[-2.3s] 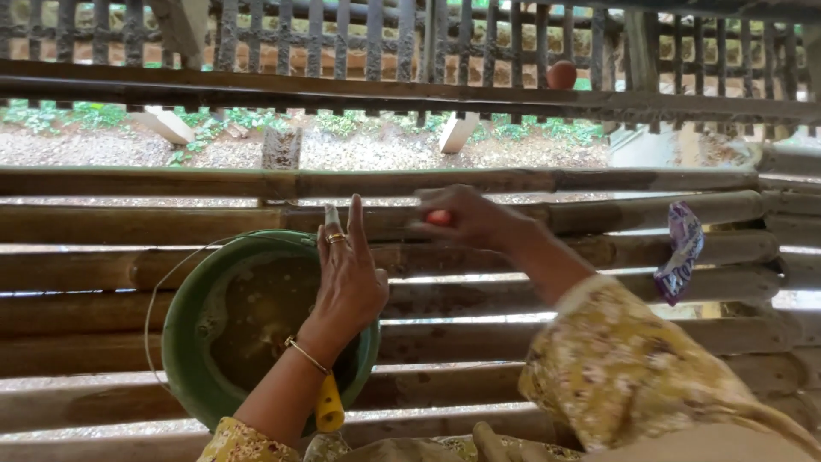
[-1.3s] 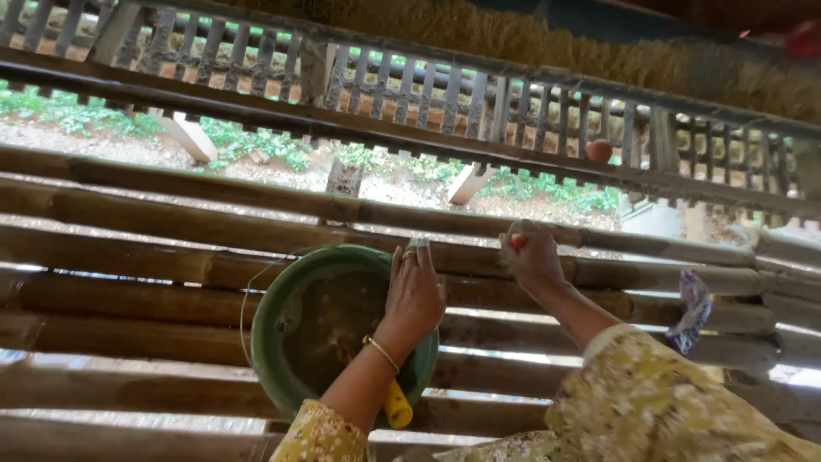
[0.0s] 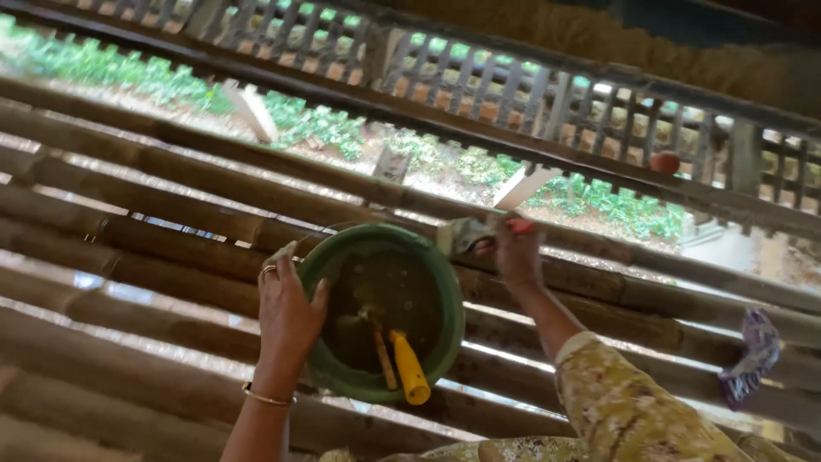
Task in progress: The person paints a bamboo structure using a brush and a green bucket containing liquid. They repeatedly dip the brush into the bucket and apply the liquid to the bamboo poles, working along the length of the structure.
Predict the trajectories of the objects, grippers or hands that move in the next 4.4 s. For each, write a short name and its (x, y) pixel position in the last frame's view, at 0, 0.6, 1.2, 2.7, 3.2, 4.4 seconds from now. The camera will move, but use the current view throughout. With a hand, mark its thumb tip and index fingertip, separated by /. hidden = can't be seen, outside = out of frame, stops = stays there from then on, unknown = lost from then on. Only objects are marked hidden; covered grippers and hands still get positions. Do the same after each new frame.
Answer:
green plastic bucket: (380, 313) (364, 321) (322, 445) (375, 456) (388, 415) outside
red-handled paintbrush: (482, 232) (465, 233) (462, 256) (505, 360) (407, 419) (393, 334)
left hand: (323, 285)/(294, 244) (316, 372)/(310, 347) outside outside outside outside
right hand: (484, 220)/(489, 239) (467, 221)/(472, 232) (455, 236)/(465, 249) (494, 365)/(514, 362) (410, 435)/(405, 420) (419, 346)/(417, 346)

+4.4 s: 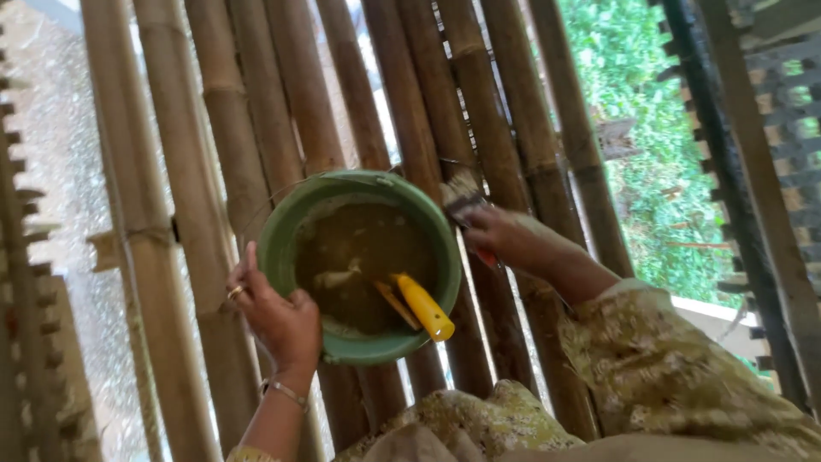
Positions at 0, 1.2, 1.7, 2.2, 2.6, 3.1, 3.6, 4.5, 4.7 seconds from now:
green plastic bucket: (358, 267) (321, 387) (291, 420) (292, 450) (302, 456) outside stops
red-handled paintbrush: (472, 216) (509, 281) (503, 276) (432, 277) (398, 317) (268, 433) (285, 459) (402, 227) (427, 314)
left hand: (291, 305)/(252, 247) (307, 461)/(291, 455) outside outside outside outside (336, 413)/(285, 399) (334, 352)/(328, 346) (338, 357)/(332, 349)
right hand: (475, 248)/(475, 246) (517, 294)/(510, 286) (512, 282)/(503, 279) (446, 286)/(434, 285) (390, 325)/(396, 319) (252, 455)/(267, 442) outside/(272, 430) (425, 250)/(440, 252) (418, 245)/(426, 244)

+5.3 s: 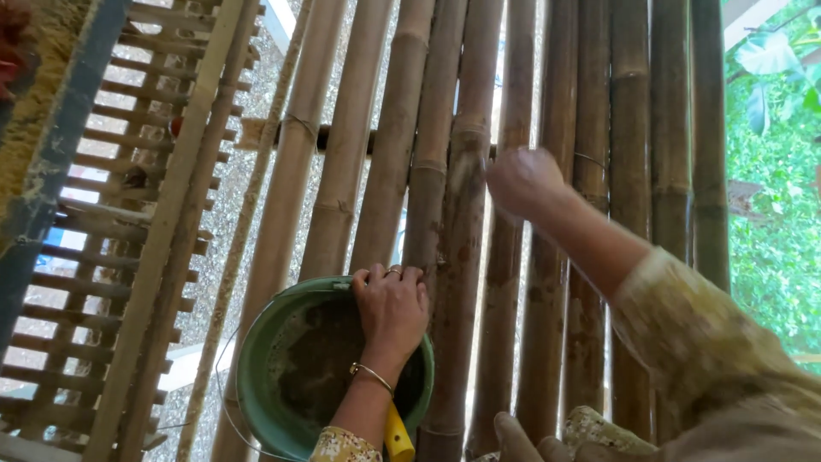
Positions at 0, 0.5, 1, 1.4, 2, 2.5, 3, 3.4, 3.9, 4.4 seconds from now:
red-handled paintbrush: (485, 172) (481, 156) (472, 198) (476, 257) (459, 264) (476, 273) (472, 233) (486, 283) (519, 281) (496, 239)
left hand: (424, 287)/(421, 277) (424, 287)/(425, 270) (419, 283)/(426, 258) (416, 283)/(425, 258) (413, 284)/(424, 255) stops
right hand: (502, 182)/(512, 200) (488, 149)/(506, 171) (481, 233)/(487, 240) (481, 245)/(494, 254) (472, 270)/(485, 288) (503, 284)/(506, 288) (488, 240)/(493, 244) (504, 279)/(511, 286) (552, 294)/(542, 281) (522, 248)/(532, 266)

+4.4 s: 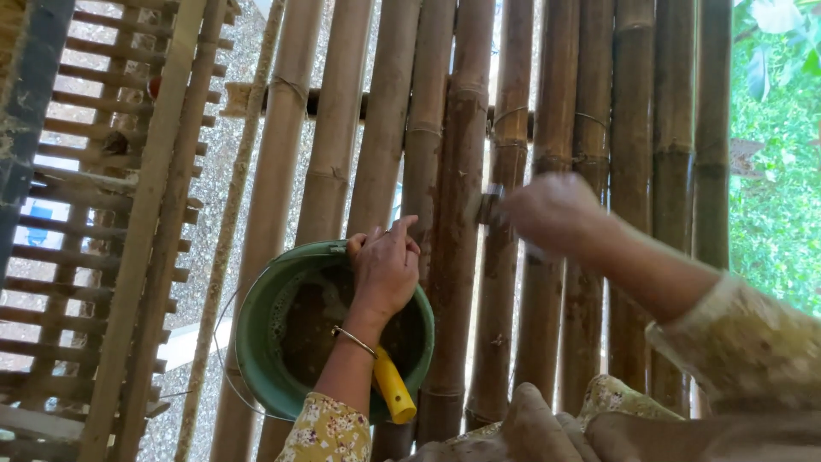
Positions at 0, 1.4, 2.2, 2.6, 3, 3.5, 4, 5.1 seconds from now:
red-handled paintbrush: (495, 205) (508, 88) (462, 127) (456, 240) (444, 238) (447, 238) (455, 254) (487, 159)
left hand: (407, 250)/(418, 222) (404, 233)/(394, 234) (407, 233)/(394, 231) (402, 230)/(393, 226) (405, 234)/(394, 227) (405, 230)/(393, 216) (401, 226)/(388, 209) (402, 237)/(390, 230)
right hand: (521, 213)/(532, 231) (519, 112)/(523, 117) (474, 122)/(481, 132) (485, 250)/(486, 256) (481, 247)/(492, 255) (469, 153)/(476, 154) (492, 228)/(494, 235) (499, 217)/(509, 225)

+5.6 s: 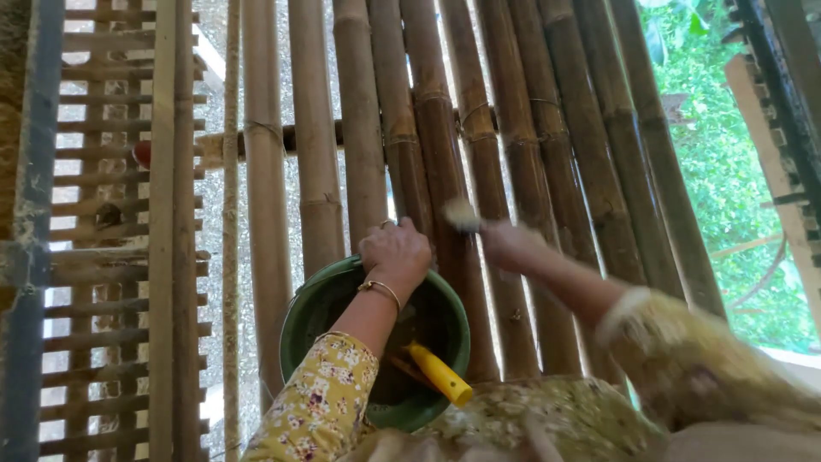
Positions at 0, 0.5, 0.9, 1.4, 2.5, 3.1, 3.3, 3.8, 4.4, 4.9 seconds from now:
green plastic bucket: (377, 341) (377, 341) (377, 341) (377, 341) (377, 341) (379, 349) (380, 348) (378, 345) (378, 343) (357, 385)
red-handled paintbrush: (471, 222) (477, 251) (522, 240) (521, 340) (457, 329) (480, 231) (498, 334) (474, 296) (451, 215) (429, 195)
left hand: (415, 237)/(403, 235) (426, 235)/(418, 245) (421, 231)/(407, 241) (419, 231)/(411, 236) (434, 232)/(422, 257) (422, 256)/(407, 258) (425, 260)/(415, 256) (423, 259)/(408, 257) (357, 275)/(369, 259) (301, 353)/(321, 306)
right hand: (484, 263)/(491, 262) (495, 280)/(485, 265) (533, 261)/(529, 256) (545, 370)/(544, 376) (492, 347)/(480, 339) (498, 264)/(506, 271) (514, 349)/(523, 362) (501, 303)/(493, 314) (462, 229)/(462, 230) (436, 196)/(445, 210)

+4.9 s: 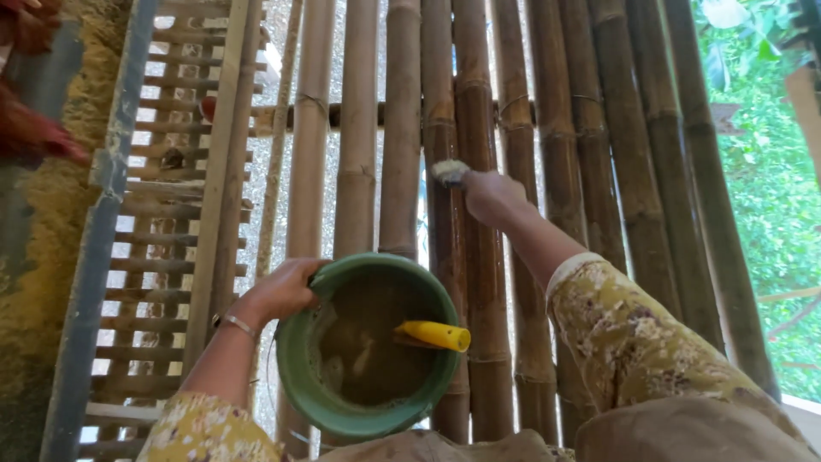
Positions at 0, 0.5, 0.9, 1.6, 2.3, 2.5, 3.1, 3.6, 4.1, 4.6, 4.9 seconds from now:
green plastic bucket: (368, 346) (345, 378) (342, 377) (347, 372) (354, 375) (354, 376) (347, 366) stops
red-handled paintbrush: (455, 176) (434, 193) (449, 201) (474, 325) (461, 164) (447, 208) (455, 174) (446, 125) (468, 150) (479, 219) (471, 338)
left hand: (319, 308)/(342, 269) (290, 359)/(297, 309) (307, 347)/(303, 288) (382, 284)/(366, 285) (384, 287)/(365, 287) (384, 286)/(363, 290) (435, 258)/(427, 257) (415, 254)/(415, 248) (412, 255)/(416, 245) (408, 245)/(413, 233) (403, 243)/(412, 229)
right hand: (462, 177)/(470, 193) (451, 207)/(461, 211) (470, 215)/(472, 228) (491, 337)/(498, 339) (477, 177)/(482, 180) (469, 240)/(475, 235) (463, 182)/(480, 192) (462, 143)/(473, 152) (479, 166)/(481, 164) (492, 228)/(496, 249) (502, 362)/(480, 350)

